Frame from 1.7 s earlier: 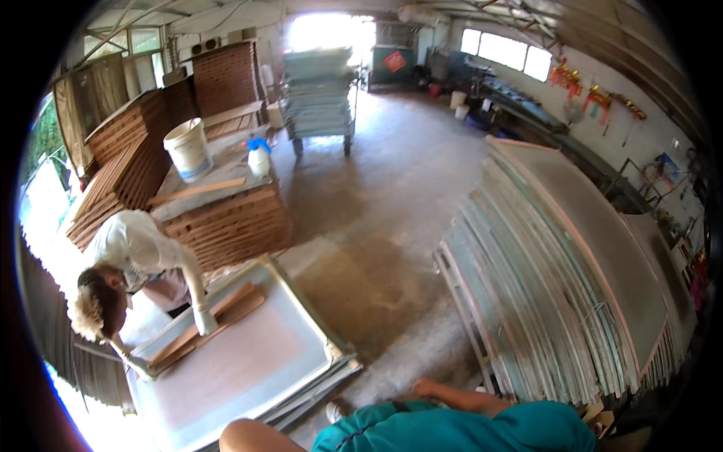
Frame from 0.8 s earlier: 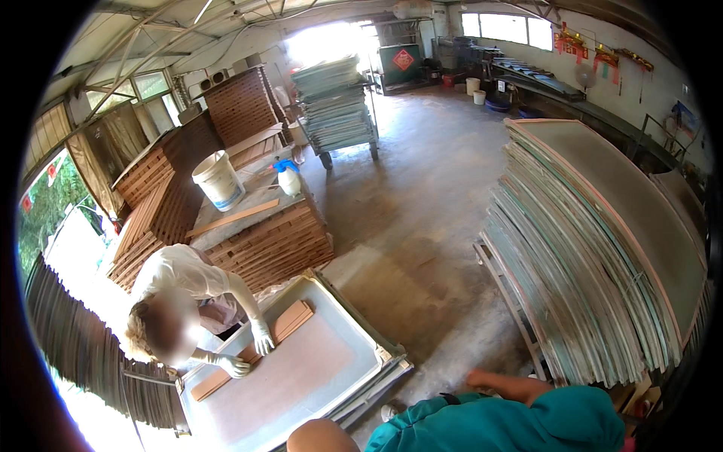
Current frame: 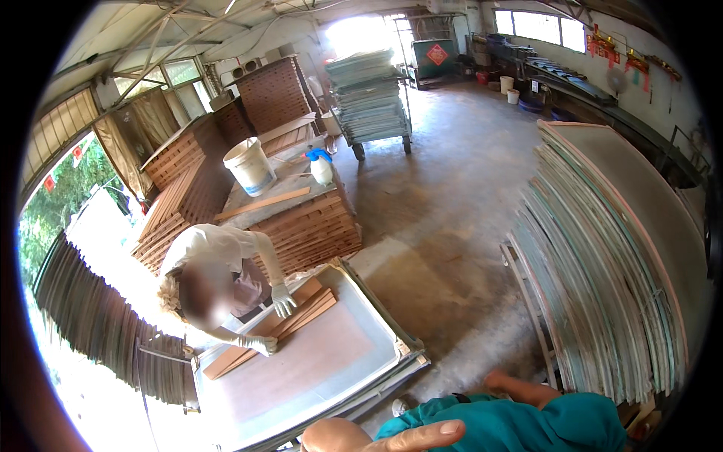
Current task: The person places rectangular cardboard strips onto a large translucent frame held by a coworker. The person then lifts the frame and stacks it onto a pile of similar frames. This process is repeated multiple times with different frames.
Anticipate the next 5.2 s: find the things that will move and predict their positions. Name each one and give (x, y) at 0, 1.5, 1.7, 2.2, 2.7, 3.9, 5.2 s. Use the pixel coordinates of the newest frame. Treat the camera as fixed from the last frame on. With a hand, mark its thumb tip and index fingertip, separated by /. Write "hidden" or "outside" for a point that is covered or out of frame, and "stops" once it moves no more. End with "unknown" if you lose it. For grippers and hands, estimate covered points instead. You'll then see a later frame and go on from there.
left hand: outside (364, 375)/(361, 364) (366, 419)/(364, 418) outside (368, 440)/(369, 440) (372, 439)/(372, 439) (375, 438)/(376, 438)

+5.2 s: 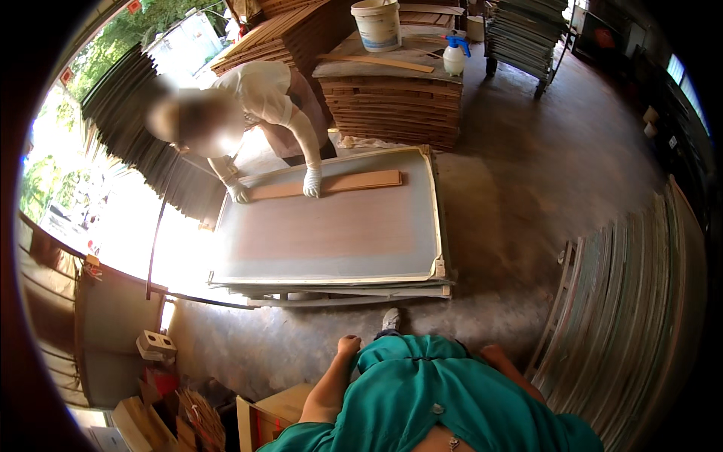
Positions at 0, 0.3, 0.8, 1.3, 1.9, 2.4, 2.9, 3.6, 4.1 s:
translucent mesh frame with yellow edges: (330, 220) (330, 220) (330, 220) (330, 220) (330, 220) (330, 220) (346, 224) (339, 223) (348, 231)
left hand: (358, 338)/(358, 338) (357, 342)/(356, 341) (355, 343)/(354, 342) (353, 344)/(352, 342) (353, 340)/(355, 338) (324, 359)/(322, 358) (315, 351)/(313, 354) (285, 287)/(291, 290) (279, 291)/(282, 295)
right hand: (481, 355)/(483, 355) (479, 353)/(481, 354) (477, 350)/(479, 349) (479, 353)/(483, 355) (480, 366)/(482, 366) (471, 321)/(473, 320) (431, 254)/(442, 251) (436, 253)/(434, 260) (465, 337)/(463, 343)

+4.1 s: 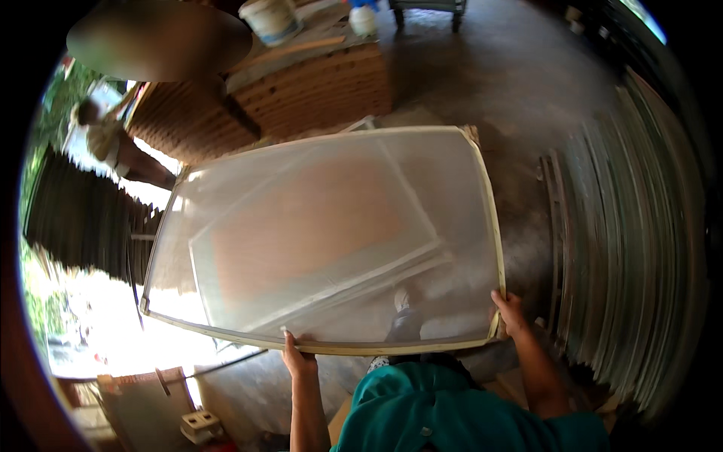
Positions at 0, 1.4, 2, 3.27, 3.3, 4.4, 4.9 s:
bunch of brown cardboard strips: hidden hidden hidden (317, 260) (317, 260) (299, 262) (301, 251)
left hand: (287, 333)/(292, 335) (598, 81)/(558, 42) (693, 185)/(689, 197) (414, 302)/(401, 294) (399, 308)/(386, 300) (281, 282)/(279, 267) (276, 276)/(275, 259)
right hand: (494, 294)/(493, 301) (674, 312)/(666, 303) unknown

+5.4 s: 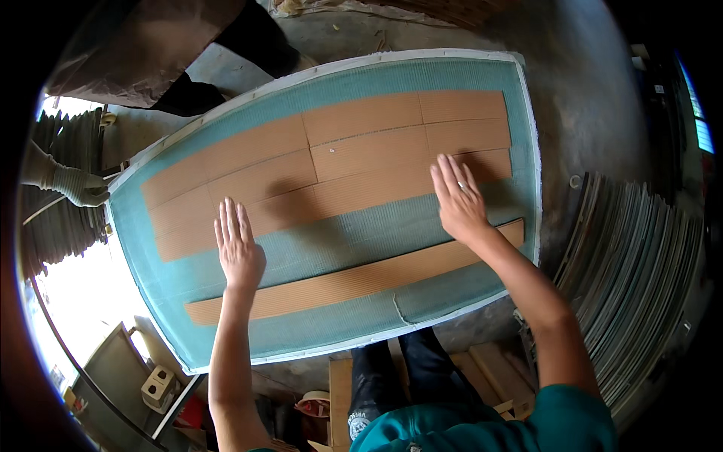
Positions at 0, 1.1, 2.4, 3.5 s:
bunch of brown cardboard strips: (361, 280) (361, 280) (387, 266) (423, 264)
bunch of brown cardboard strips: (333, 160) (363, 258) hidden hidden
left hand: (241, 241)/(239, 205) (234, 300)/(224, 264) (253, 314)/(236, 275) (417, 391)/(398, 379)
right hand: (447, 194)/(438, 167) (479, 235)/(464, 206) (512, 282)/(514, 273) (518, 346)/(516, 346)

